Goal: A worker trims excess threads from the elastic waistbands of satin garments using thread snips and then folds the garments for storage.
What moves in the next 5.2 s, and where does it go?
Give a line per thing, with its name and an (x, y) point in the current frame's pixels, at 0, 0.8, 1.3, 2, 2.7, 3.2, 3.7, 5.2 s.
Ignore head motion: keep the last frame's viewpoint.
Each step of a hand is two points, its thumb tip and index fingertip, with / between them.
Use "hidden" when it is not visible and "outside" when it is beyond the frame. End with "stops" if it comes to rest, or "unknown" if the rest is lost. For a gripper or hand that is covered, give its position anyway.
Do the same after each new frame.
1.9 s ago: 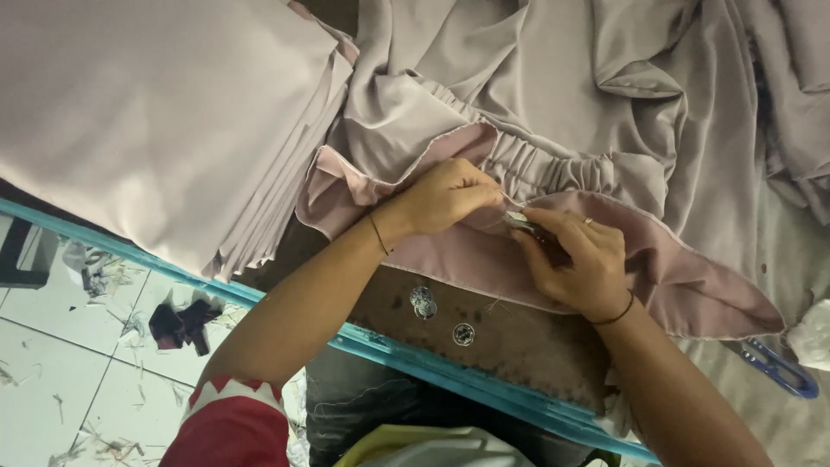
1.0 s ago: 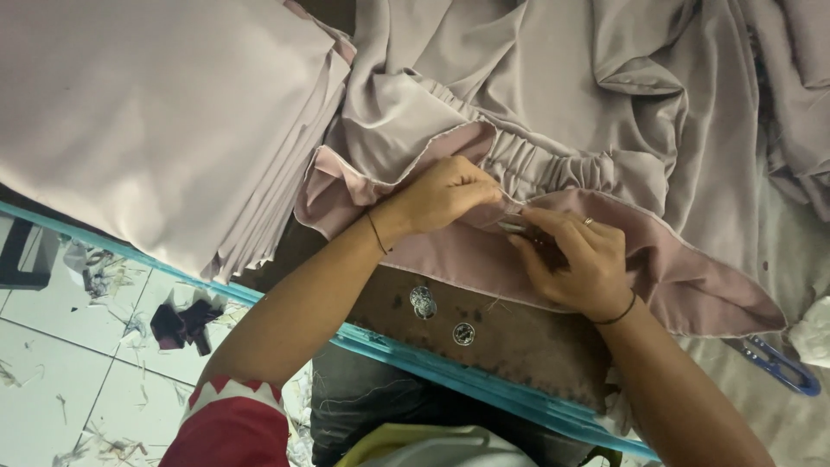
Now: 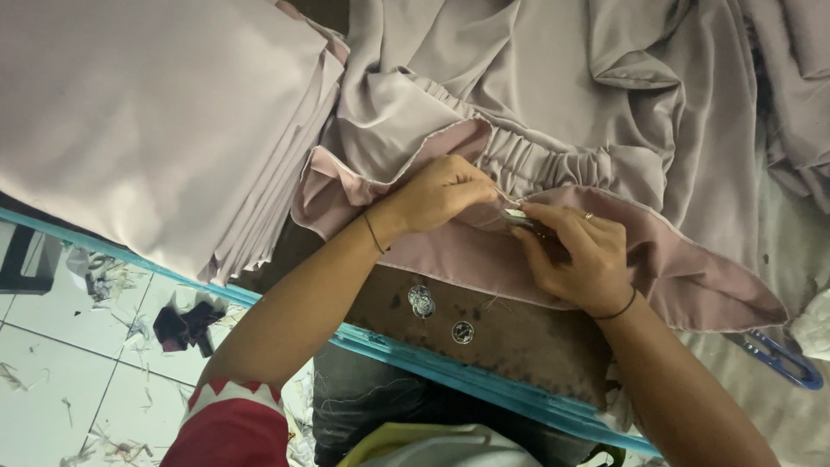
mauve satin garment: (542, 160) (543, 160) (543, 162) (548, 155) (546, 143) (535, 142) (533, 148) (527, 151)
red thread snips: (529, 223) (527, 225) (525, 224) (542, 241) (552, 222) (543, 219) (557, 213) (522, 239)
left hand: (497, 193)/(466, 216) (495, 194)/(465, 215) (495, 195)/(463, 213) (505, 216)/(512, 222) (488, 121)/(490, 107) (461, 69)/(470, 65) (454, 73)/(463, 70) (487, 162)/(472, 162)
right hand: (519, 225)/(524, 211) (522, 228)/(524, 216) (524, 225)/(525, 218) (532, 243)/(539, 220) (539, 225)/(550, 197) (532, 223)/(545, 194) (544, 218)/(558, 192) (505, 257)/(508, 203)

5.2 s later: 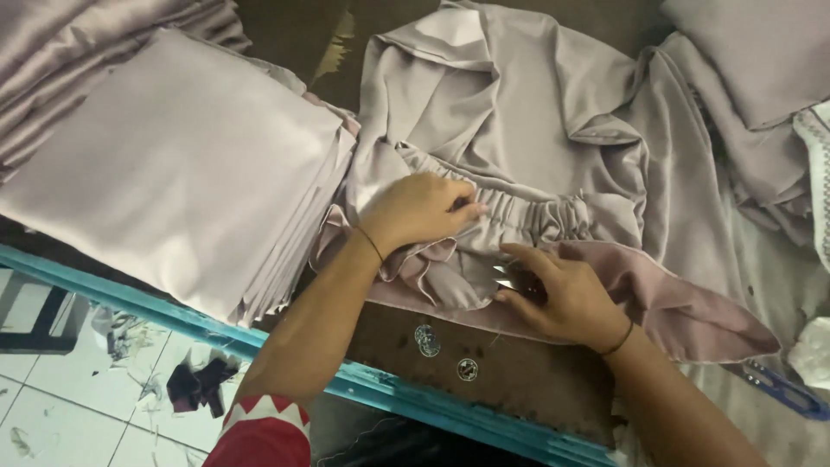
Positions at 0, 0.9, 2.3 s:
mauve satin garment: (512, 201) (511, 187) (602, 246)
red thread snips: (516, 279) hidden outside
left hand: (478, 212)/(466, 213) (452, 169)/(438, 160) (589, 451)/(587, 414)
right hand: (502, 295)/(500, 247) (761, 269)/(773, 272) outside

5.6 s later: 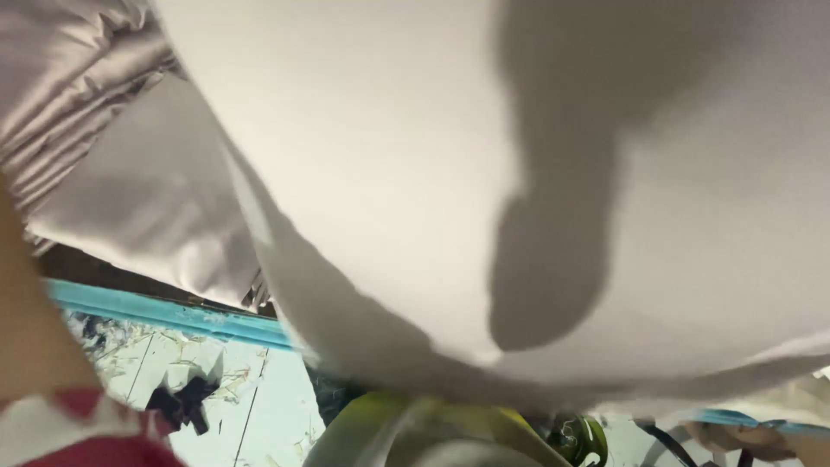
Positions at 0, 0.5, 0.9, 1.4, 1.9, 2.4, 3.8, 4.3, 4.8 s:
mauve satin garment: (493, 195) (514, 143) (534, 95) (513, 173) (511, 210) (505, 226) (547, 242) (552, 236) (470, 226)

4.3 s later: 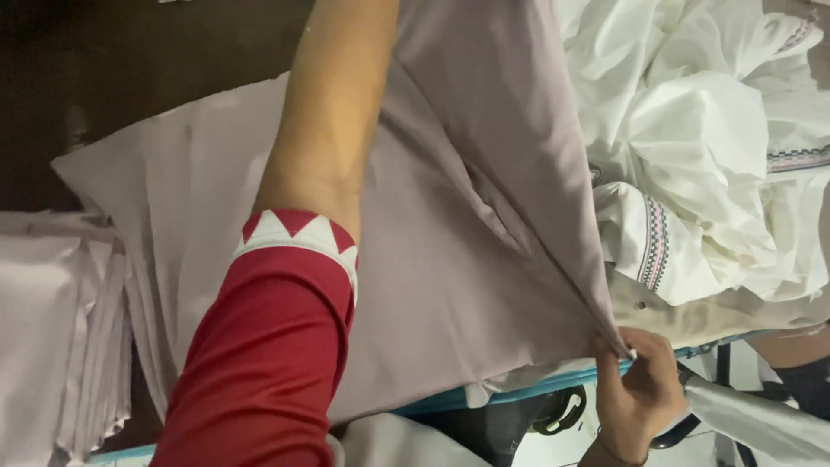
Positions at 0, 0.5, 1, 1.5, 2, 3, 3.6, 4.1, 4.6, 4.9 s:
mauve satin garment: (409, 233) (312, 255) (306, 264) (310, 258) (310, 263) (306, 256) (308, 258) (317, 256) (443, 204) (418, 216)
right hand: (599, 336)/(610, 338) (373, 432)/(375, 406) (440, 373)/(466, 343) (378, 440)/(385, 395) (380, 393)/(363, 384) (429, 374)/(450, 360) (408, 375)/(444, 363) (442, 375)/(465, 385) (642, 168)/(671, 160) (600, 269)/(647, 262)

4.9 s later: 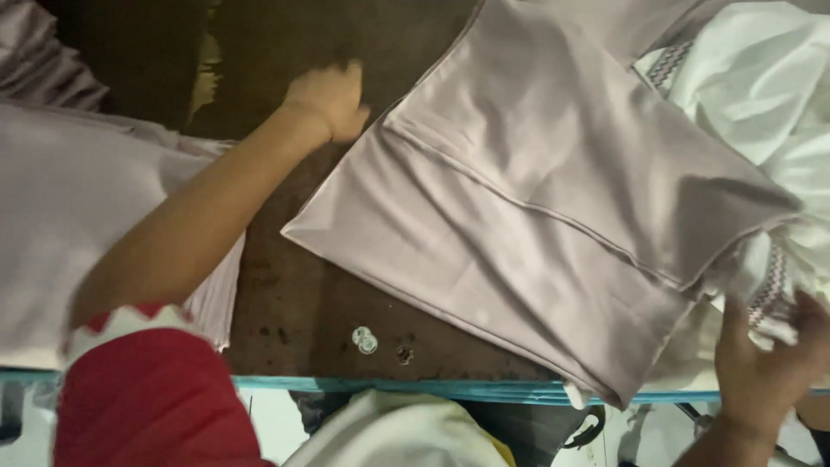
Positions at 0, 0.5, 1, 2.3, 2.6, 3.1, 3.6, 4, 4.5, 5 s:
mauve satin garment: (538, 201) (552, 208) (525, 234) (510, 221) (509, 215) (507, 205) (505, 198) stops
left hand: (371, 108)/(353, 78) (296, 232)/(310, 197) (234, 298)/(256, 281) (379, 99)/(367, 52) (357, 131)/(367, 115) (383, 95)/(378, 96) (380, 84)/(369, 86) (488, 247)/(495, 194) (377, 172)/(384, 138) (368, 235)/(408, 201)
right hand: (737, 283)/(796, 285) (628, 375)/(677, 361) (646, 436)/(652, 399) (677, 278)/(675, 308) (676, 276)/(671, 303) (678, 277)/(675, 308) (605, 267)/(637, 236) (583, 258)/(615, 231) stops

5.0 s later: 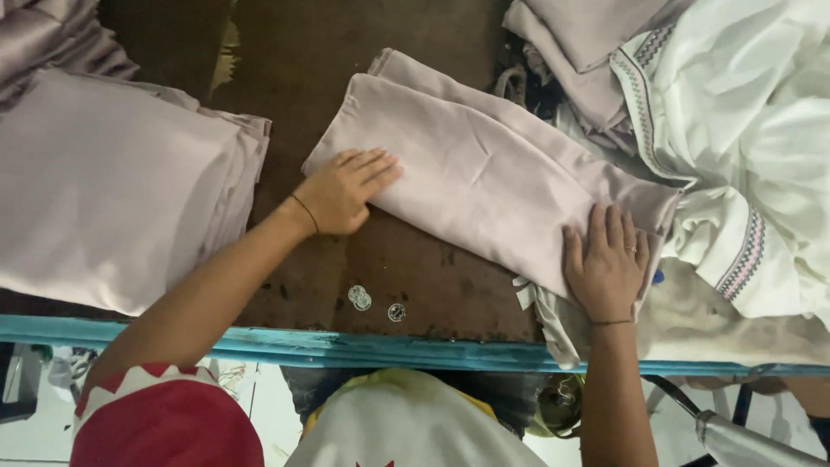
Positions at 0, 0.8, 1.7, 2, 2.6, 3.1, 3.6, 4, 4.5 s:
mauve satin garment: (493, 175) (396, 135) (389, 283) (403, 279) (416, 238) (415, 239) (419, 238) (412, 235) (415, 231)
left hand: (363, 206)/(400, 173) (387, 217)/(408, 204) (342, 444)/(351, 448) (332, 280)/(338, 265) (341, 163)/(338, 148) (335, 163)/(329, 145) (337, 156)/(328, 141) (340, 150)/(335, 135) (354, 143)/(349, 118)
right hand: (566, 229)/(598, 205) (585, 238)/(585, 199) (525, 415)/(504, 407) (552, 281)/(536, 271) (495, 170)/(491, 169) (427, 145)/(440, 150) (467, 152)/(476, 158) (484, 168)/(486, 145) (479, 144)/(487, 112)

